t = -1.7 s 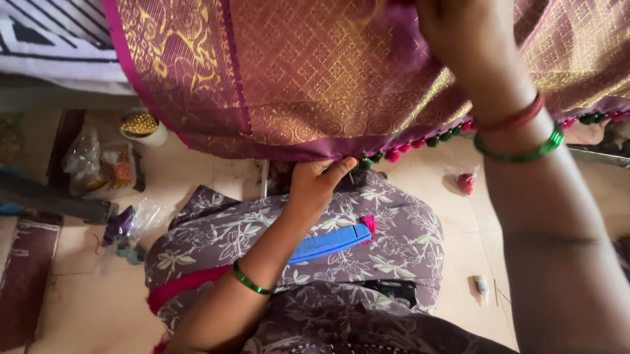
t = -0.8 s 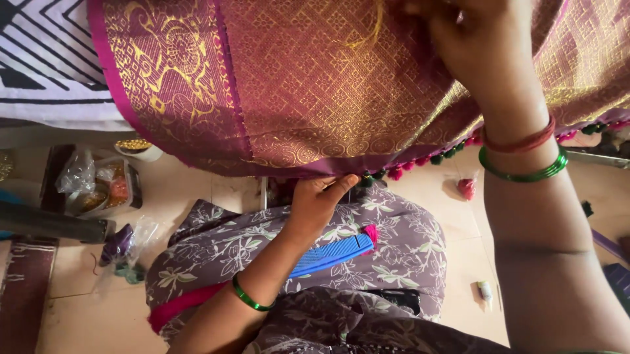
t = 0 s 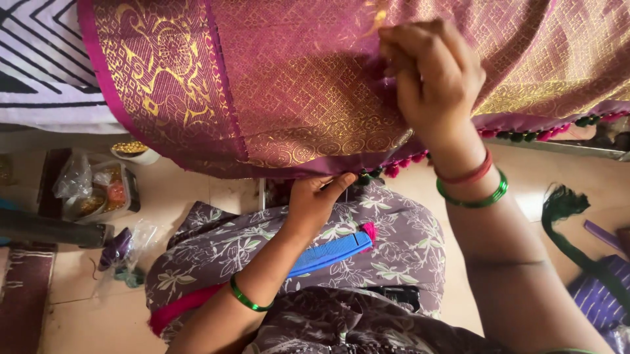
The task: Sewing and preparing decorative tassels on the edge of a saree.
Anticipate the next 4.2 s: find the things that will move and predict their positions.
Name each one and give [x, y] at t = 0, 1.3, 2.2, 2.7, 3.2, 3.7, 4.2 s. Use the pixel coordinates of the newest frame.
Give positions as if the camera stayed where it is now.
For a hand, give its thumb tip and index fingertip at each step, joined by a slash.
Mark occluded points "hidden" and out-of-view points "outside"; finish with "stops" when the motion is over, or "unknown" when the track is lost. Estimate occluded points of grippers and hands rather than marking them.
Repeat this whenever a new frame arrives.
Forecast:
pink and gold saree: [330, 87] [341, 86] [332, 90] [331, 94] [332, 88] [340, 85] [343, 84]
gold thread strand: [378, 25] [433, 161] [334, 199] [362, 200] [362, 194] [363, 199] [365, 180]
right hand: [408, 44]/[392, 33] [437, 175]/[435, 165] [352, 210]/[355, 209] [386, 206]/[389, 210] [404, 195]/[398, 200] [377, 221]/[373, 206] [378, 180]/[378, 172]

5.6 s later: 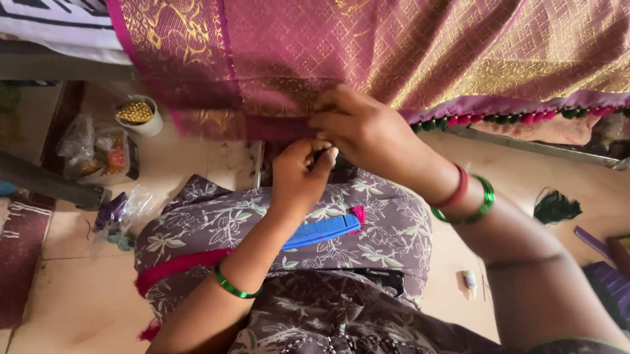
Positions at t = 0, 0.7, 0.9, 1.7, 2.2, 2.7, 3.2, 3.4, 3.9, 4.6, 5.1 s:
pink and gold saree: [340, 61] [345, 62] [344, 58] [340, 68] [338, 57] [350, 46] [352, 56] [347, 59] [345, 62] [348, 57] [349, 63]
gold thread strand: [323, 146] [338, 145] [339, 147] [340, 153] [339, 150] [338, 147] [336, 144] [336, 144] [338, 142] [339, 146] [345, 146]
left hand: [331, 151]/[330, 147] [331, 153]/[332, 150] [334, 154]/[333, 150] [331, 158]/[333, 154] [329, 154]/[327, 150] [329, 144]/[326, 143] [335, 148]/[330, 143] [338, 151]/[329, 149] [334, 146]/[328, 149] [342, 154]/[337, 152] [346, 157]/[345, 150]
right hand: [328, 136]/[318, 125] [363, 157]/[349, 155] [336, 138]/[323, 134] [351, 153]/[350, 142] [349, 149]/[327, 143] [335, 133]/[327, 124] [348, 142]/[347, 140] [345, 144]/[341, 142] [346, 143]/[343, 143] [343, 144]/[344, 141] [364, 154]/[353, 144]

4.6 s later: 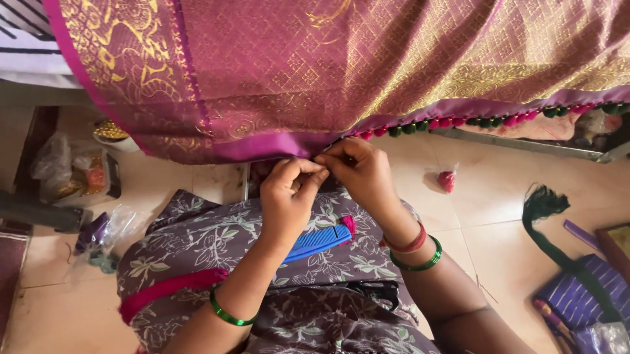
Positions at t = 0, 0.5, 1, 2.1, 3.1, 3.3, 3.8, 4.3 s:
left hand: [325, 171]/[319, 169] [328, 174]/[327, 167] [307, 167]/[307, 168] [326, 186]/[323, 179] [317, 158]/[312, 158] [313, 150]/[309, 154] [323, 157]/[322, 158] [325, 162]/[321, 159]
right hand: [325, 160]/[327, 157] [345, 171]/[333, 162] [320, 168]/[309, 148] [330, 157]/[337, 153] [347, 168]/[337, 160] [350, 172]/[332, 164] [346, 172]/[338, 162] [343, 154]/[337, 141]

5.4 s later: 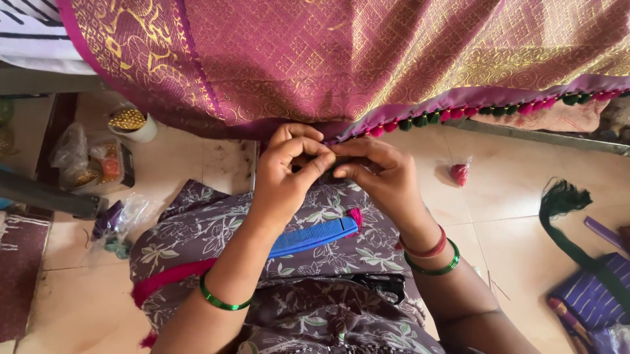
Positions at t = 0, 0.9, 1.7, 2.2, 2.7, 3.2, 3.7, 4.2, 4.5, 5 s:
pink and gold saree: [330, 67] [336, 76] [327, 80] [343, 90] [345, 85] [336, 72] [338, 71] [337, 68] [348, 54] [346, 38]
black-handled scissors: [376, 285] [376, 285] [375, 289] [426, 255] [397, 205] [419, 176] [402, 160] [381, 150] [380, 153] [381, 164]
gold thread strand: hidden [331, 154] [322, 150] [320, 148] [319, 146] hidden hidden hidden hidden hidden
thin metal needle: hidden hidden hidden hidden hidden hidden [324, 162] [326, 168] [326, 169] [318, 174]
left hand: [330, 157]/[327, 156] [319, 161]/[318, 161] [320, 163]/[315, 163] [314, 146]/[308, 149] [310, 153]/[305, 157] [322, 125]/[316, 132] [324, 141]/[330, 140] [325, 144]/[331, 143] [324, 146]/[331, 146] [317, 154]/[321, 155]
right hand: [338, 167]/[338, 151] [348, 171]/[350, 170] [386, 306]/[379, 289] [450, 288]/[435, 275] [424, 239]/[419, 234] [434, 218]/[441, 193] [424, 203]/[436, 172] [402, 196]/[418, 159] [399, 201]/[415, 162] [399, 201]/[419, 183]

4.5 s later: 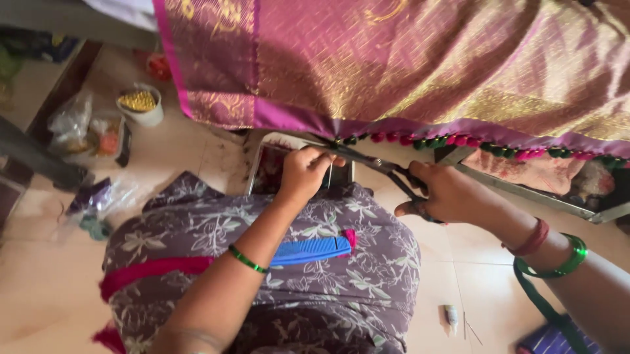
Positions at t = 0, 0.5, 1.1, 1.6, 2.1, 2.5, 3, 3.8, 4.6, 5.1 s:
pink and gold saree: [379, 69] [381, 54] [381, 54] [381, 54] [360, 69] [350, 87] stops
black-handled scissors: [386, 168] [383, 180] [369, 307] stops
smooth pink thread bundle: [160, 266] [160, 266] [160, 266] [160, 266] [160, 266] [160, 266] [160, 266] [120, 274] [51, 318] [293, 192]
loose pink thread skein: [110, 339] [110, 339] [110, 339] [110, 339] [110, 339] [110, 339] [110, 339] [110, 339] [110, 339] outside
left hand: [331, 155]/[338, 155] [324, 161]/[327, 163] [327, 172]/[332, 171] [319, 164]/[326, 164] [321, 127]/[325, 123] [337, 128]/[344, 130] [333, 184]/[333, 165] [217, 264]/[222, 262] [216, 253]/[212, 235] outside
right hand: [397, 216]/[416, 183] [396, 217]/[416, 203] [358, 233]/[350, 219] [331, 183]/[324, 184] [400, 182]/[393, 181] [438, 253]/[435, 252] [431, 271]/[433, 273] [375, 209]/[378, 211] [212, 246]/[210, 240] [365, 175]/[359, 178]

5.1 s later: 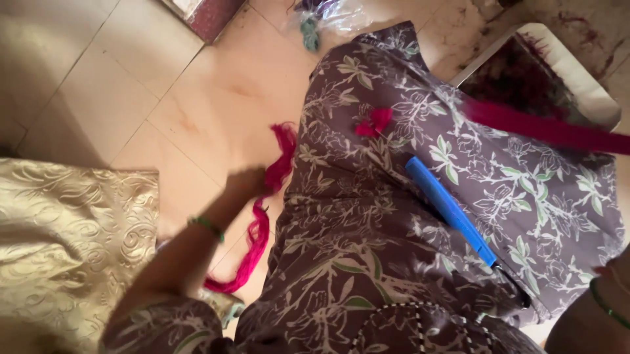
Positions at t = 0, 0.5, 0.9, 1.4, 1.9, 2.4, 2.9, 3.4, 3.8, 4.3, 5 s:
blue comb: [451, 211] [451, 211] [451, 211] [451, 211] [451, 211] [462, 244] outside outside outside [621, 245] [618, 243]
smooth pink thread bundle: [546, 129] outside hidden hidden hidden outside outside outside outside outside outside
loose pink thread skein: [260, 221] [232, 213] hidden hidden hidden hidden hidden hidden hidden hidden hidden
left hand: [272, 180]/[268, 168] [234, 129]/[222, 104] [535, 173]/[589, 155] [557, 211]/[588, 183] [612, 227]/[613, 221] outside [602, 255]/[601, 257] [562, 257]/[555, 260] [539, 243]/[535, 246] [532, 225]/[526, 229] [532, 217]/[524, 220]
right hand: outside/[621, 161] outside outside outside [610, 248]/outside [496, 271]/[512, 249] outside outside outside [629, 302]/outside outside/[626, 298]

